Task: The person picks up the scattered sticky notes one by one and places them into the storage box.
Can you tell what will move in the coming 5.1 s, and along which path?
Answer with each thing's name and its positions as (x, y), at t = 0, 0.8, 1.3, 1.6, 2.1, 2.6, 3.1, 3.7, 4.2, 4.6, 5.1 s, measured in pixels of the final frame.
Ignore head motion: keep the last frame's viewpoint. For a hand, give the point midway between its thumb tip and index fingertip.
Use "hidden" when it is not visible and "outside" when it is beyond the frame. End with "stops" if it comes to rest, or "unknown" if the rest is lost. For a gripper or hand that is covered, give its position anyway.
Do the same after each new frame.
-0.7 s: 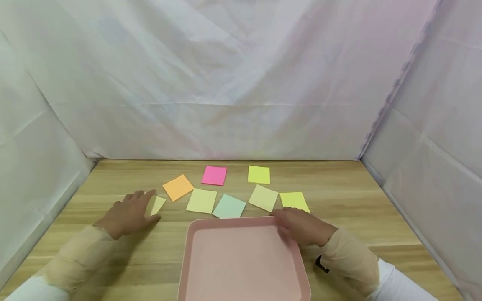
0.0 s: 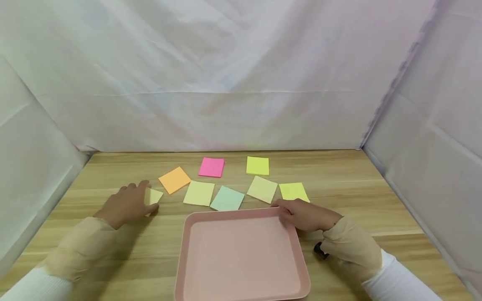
pale yellow sticky note pad: (149, 198) (160, 192) (201, 213) (214, 222) (212, 226) stops
pink plastic tray: (241, 253) (243, 246) (243, 244) stops
left hand: (150, 197) (163, 189) (207, 212) (222, 226) (220, 232) (216, 234) (221, 229) (215, 206) (201, 183) (196, 175) (184, 178)

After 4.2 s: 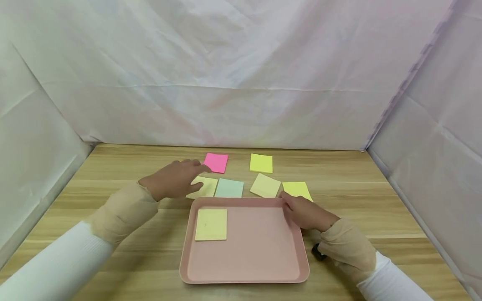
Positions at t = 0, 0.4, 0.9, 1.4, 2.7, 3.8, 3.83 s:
orange sticky note pad: (180, 175) (180, 175) (182, 173) (182, 173) (182, 173) (213, 181) (215, 183)
left hand: (205, 179) (200, 171) (187, 174) (185, 175) (181, 174) (217, 184) (219, 186)

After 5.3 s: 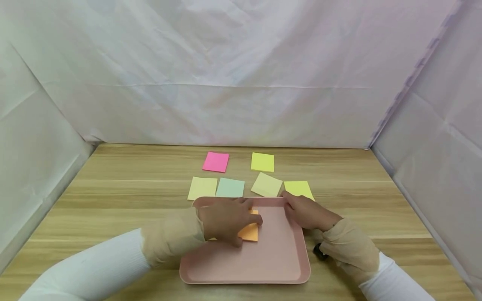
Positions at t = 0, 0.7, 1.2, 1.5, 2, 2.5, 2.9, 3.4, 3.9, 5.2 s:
pale yellow sticky note pad: (203, 188) (203, 188) (203, 188) (203, 188) (203, 188) (203, 187) (203, 187) (201, 185) (198, 183) (229, 200)
left hand: (250, 236) (252, 232) (252, 219) (232, 191) (204, 178) (203, 190) (204, 193) (200, 190) (201, 186) (227, 203)

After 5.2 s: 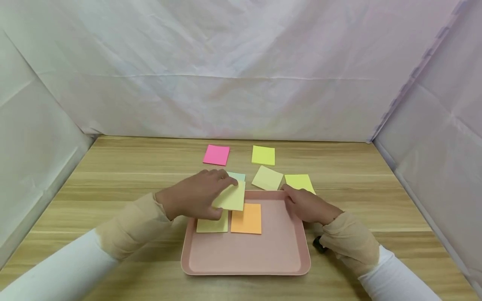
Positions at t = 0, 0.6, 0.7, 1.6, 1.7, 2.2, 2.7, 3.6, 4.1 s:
pale yellow sticky note pad: (229, 195) (257, 222) (259, 225) (275, 224) (276, 218) stops
left hand: (227, 197) (256, 223) (257, 225) (270, 224) (268, 219) (260, 213) (250, 222) (244, 211) (214, 195)
right hand: (283, 199) (283, 196) (283, 195) (283, 197) (283, 197) (283, 197) (283, 196) (283, 197) (289, 189)

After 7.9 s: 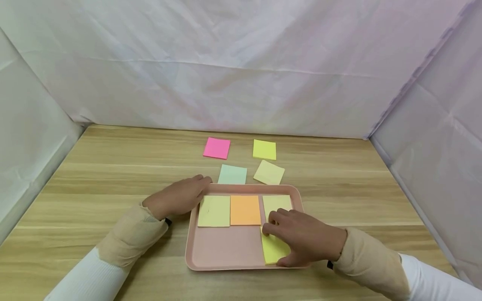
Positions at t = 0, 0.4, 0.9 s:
right hand: (274, 251) (269, 225) (278, 166)

